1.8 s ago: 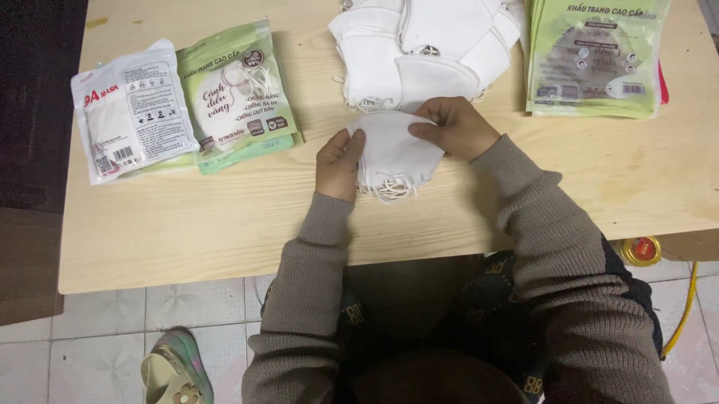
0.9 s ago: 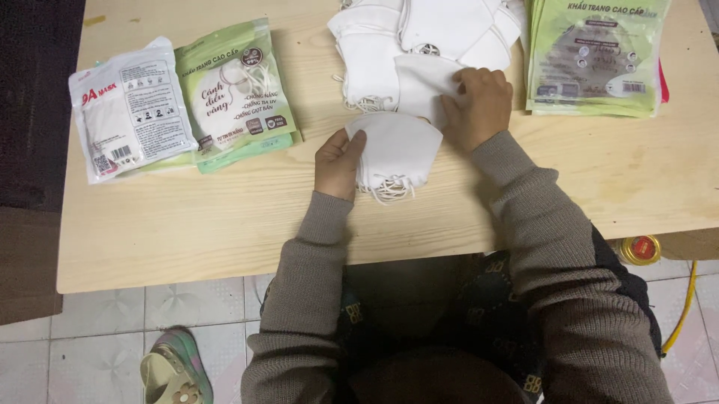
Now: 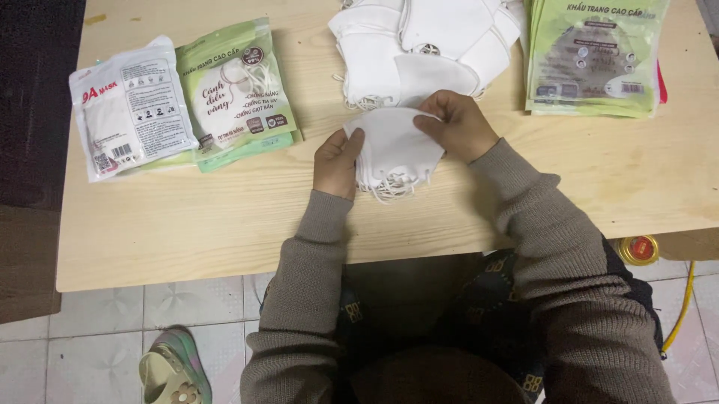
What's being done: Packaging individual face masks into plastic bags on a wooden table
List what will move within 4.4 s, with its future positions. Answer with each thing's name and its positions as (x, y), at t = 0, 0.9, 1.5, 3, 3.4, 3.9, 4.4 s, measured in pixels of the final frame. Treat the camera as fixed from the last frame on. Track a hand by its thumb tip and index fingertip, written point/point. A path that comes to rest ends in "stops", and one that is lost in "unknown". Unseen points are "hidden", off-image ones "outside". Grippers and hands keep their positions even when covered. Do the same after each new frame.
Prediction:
white face mask: (435, 79) (430, 86) (415, 103) (401, 153) stops
bunch of white face masks: (447, 25) (447, 25) (447, 25) (447, 25) (443, 26) (445, 54) (444, 83)
left hand: (360, 129)/(365, 125) (363, 134)/(365, 125) (362, 141)/(345, 108) (368, 136)/(375, 135) (368, 139)/(375, 138) (368, 142)/(373, 144) (368, 145)/(366, 141)
right hand: (418, 122)/(420, 114) (451, 100)/(459, 65) (444, 87)/(450, 91) (437, 25)/outside (431, 31)/outside (452, 60)/(483, 19) (456, 91)/(470, 57)

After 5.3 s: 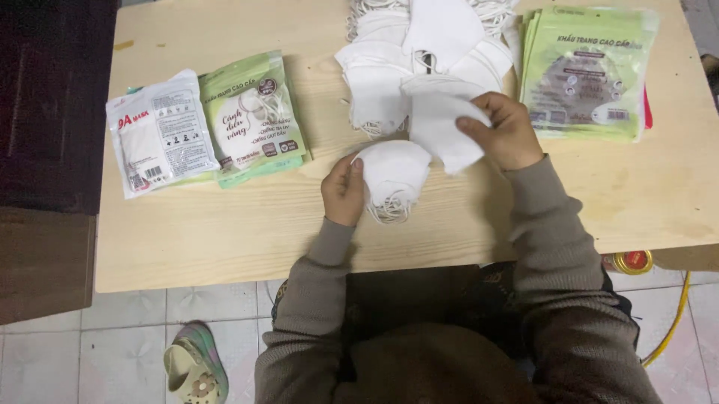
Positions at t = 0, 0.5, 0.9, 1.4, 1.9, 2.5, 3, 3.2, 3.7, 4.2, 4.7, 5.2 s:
white face mask: (445, 130) (414, 173) (407, 178) (405, 177) (400, 181) (399, 180) hidden hidden hidden hidden hidden hidden
white face mask: hidden hidden hidden (439, 108) (439, 108) (446, 116) (403, 170) (401, 172) (402, 174) (400, 174) hidden hidden
white face mask: hidden hidden hidden hidden hidden hidden (437, 104) (437, 104) (437, 104) (446, 105) (405, 167) (401, 172)
left hand: (353, 161)/(360, 153) (360, 162)/(365, 153) (364, 163)/(372, 154) (359, 167)/(367, 160) (366, 166)/(373, 158) stops
right hand: (454, 122)/(464, 110) (421, 157)/(425, 150) (413, 162)/(418, 158) (453, 115)/(464, 91) (451, 122)/(469, 80) (461, 105)/(474, 96) (416, 152)/(425, 145) (411, 157)/(420, 150) (453, 120)/(468, 91) (474, 98)/(478, 95) (425, 146)/(429, 142) (425, 130)/(431, 124)

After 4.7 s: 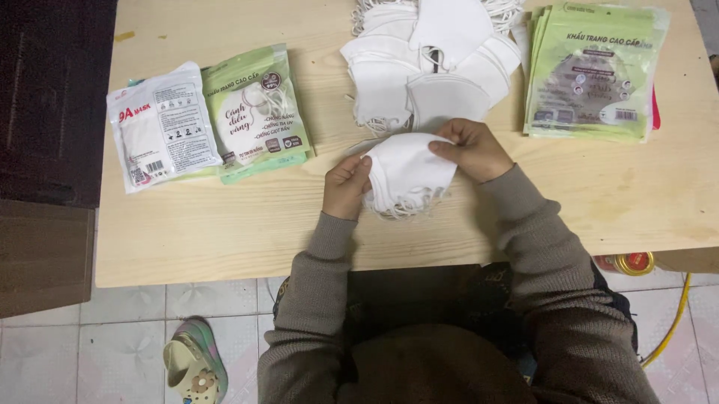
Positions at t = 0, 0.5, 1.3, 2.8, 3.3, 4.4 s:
white face mask: (445, 101) (445, 101) (445, 101) (405, 167) (406, 173) (401, 178)
white face mask: hidden hidden hidden (443, 104) (443, 104) (435, 128)
left hand: (366, 161)/(370, 155) (371, 160)/(374, 153) (372, 160)/(375, 154) (367, 161)/(368, 152) (368, 160)/(376, 147) (381, 168)/(383, 162)
right hand: (431, 145)/(435, 141) (431, 128)/(437, 122) (459, 122)/(476, 87) (418, 151)/(429, 137) (456, 124)/(477, 84) (459, 108)/(468, 102)

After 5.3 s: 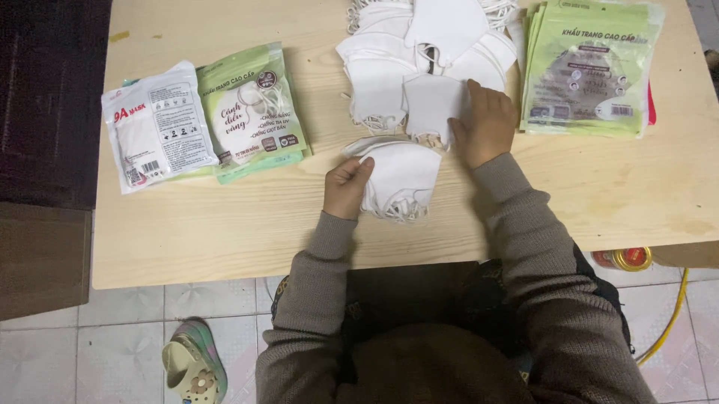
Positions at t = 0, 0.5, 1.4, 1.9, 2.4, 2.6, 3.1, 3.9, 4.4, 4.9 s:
white face mask: (436, 107) (451, 100) (402, 166) (402, 169) (403, 170) hidden hidden hidden hidden hidden
white face mask: hidden hidden (436, 104) (436, 104) (450, 101) (424, 151) (407, 170) (408, 166) (402, 166) hidden
white face mask: hidden hidden hidden hidden hidden (435, 100) (435, 100) (435, 108) (460, 118) (409, 163)
left hand: (367, 163)/(370, 163) (366, 159)/(372, 163) (363, 156)/(371, 155) (366, 158)/(372, 156) (368, 161)/(371, 155) (368, 155)/(373, 150) (369, 158)/(372, 151) (365, 159)/(369, 150) (361, 160)/(366, 154) (368, 155)/(375, 150)
right hand: (456, 119)/(472, 80) (480, 89)/(487, 84) (432, 125)/(437, 121) (455, 119)/(467, 98) (488, 88)/(494, 91) (448, 123)/(447, 120) (423, 145)/(425, 140) (466, 100)/(473, 97) (480, 100)/(486, 98) (432, 140)/(435, 136)

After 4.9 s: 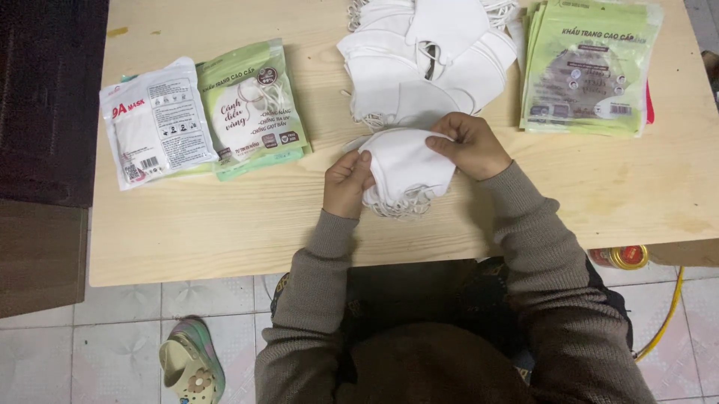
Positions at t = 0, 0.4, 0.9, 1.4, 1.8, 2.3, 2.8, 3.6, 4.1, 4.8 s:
white face mask: (429, 101) (429, 101) (429, 101) (429, 101) (425, 108) (415, 168) (414, 171) (417, 169) (411, 171) hidden
white face mask: (447, 22) (447, 22) (447, 22) (447, 22) (447, 22) (447, 22) (447, 22) (443, 13) (451, 87) (420, 168)
left hand: (368, 152)/(375, 147) (371, 155)/(375, 148) (366, 158)/(371, 153) (370, 158)/(374, 151) (368, 158)/(370, 152) (372, 159)/(376, 151) (381, 166)/(380, 156) (381, 161)/(383, 151) (376, 160)/(378, 159) (374, 158)/(382, 152)
right hand: (431, 137)/(434, 134) (442, 115)/(442, 106) (445, 120)/(458, 84) (433, 116)/(446, 82) (448, 96)/(451, 90) (422, 147)/(424, 141) (420, 151)/(418, 143) (464, 18)/outside (484, 87)/(493, 67) (432, 153)/(434, 142)

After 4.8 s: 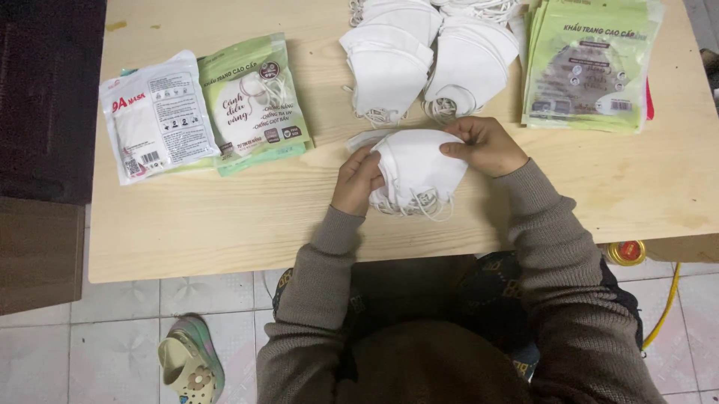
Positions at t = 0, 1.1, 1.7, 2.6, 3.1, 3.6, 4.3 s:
stack of white face masks: (411, 177) (412, 179) (399, 174) (447, 55) (441, 76) stops
white face mask: (425, 163) (420, 172) (322, 125) (374, 147) (378, 153) (404, 170) (405, 169)
left hand: (377, 153)/(385, 147) (383, 160)/(383, 156) (293, 141)/(292, 136) (333, 145)/(331, 140) (342, 147)/(343, 135) (376, 154)/(379, 154) (377, 155)/(379, 158)
right hand: (436, 149)/(437, 137) (427, 147)/(427, 142) (396, 179)/(405, 122) (443, 77)/outside (434, 115)/(435, 67) (440, 109)/(439, 84) (449, 105)/(442, 109)

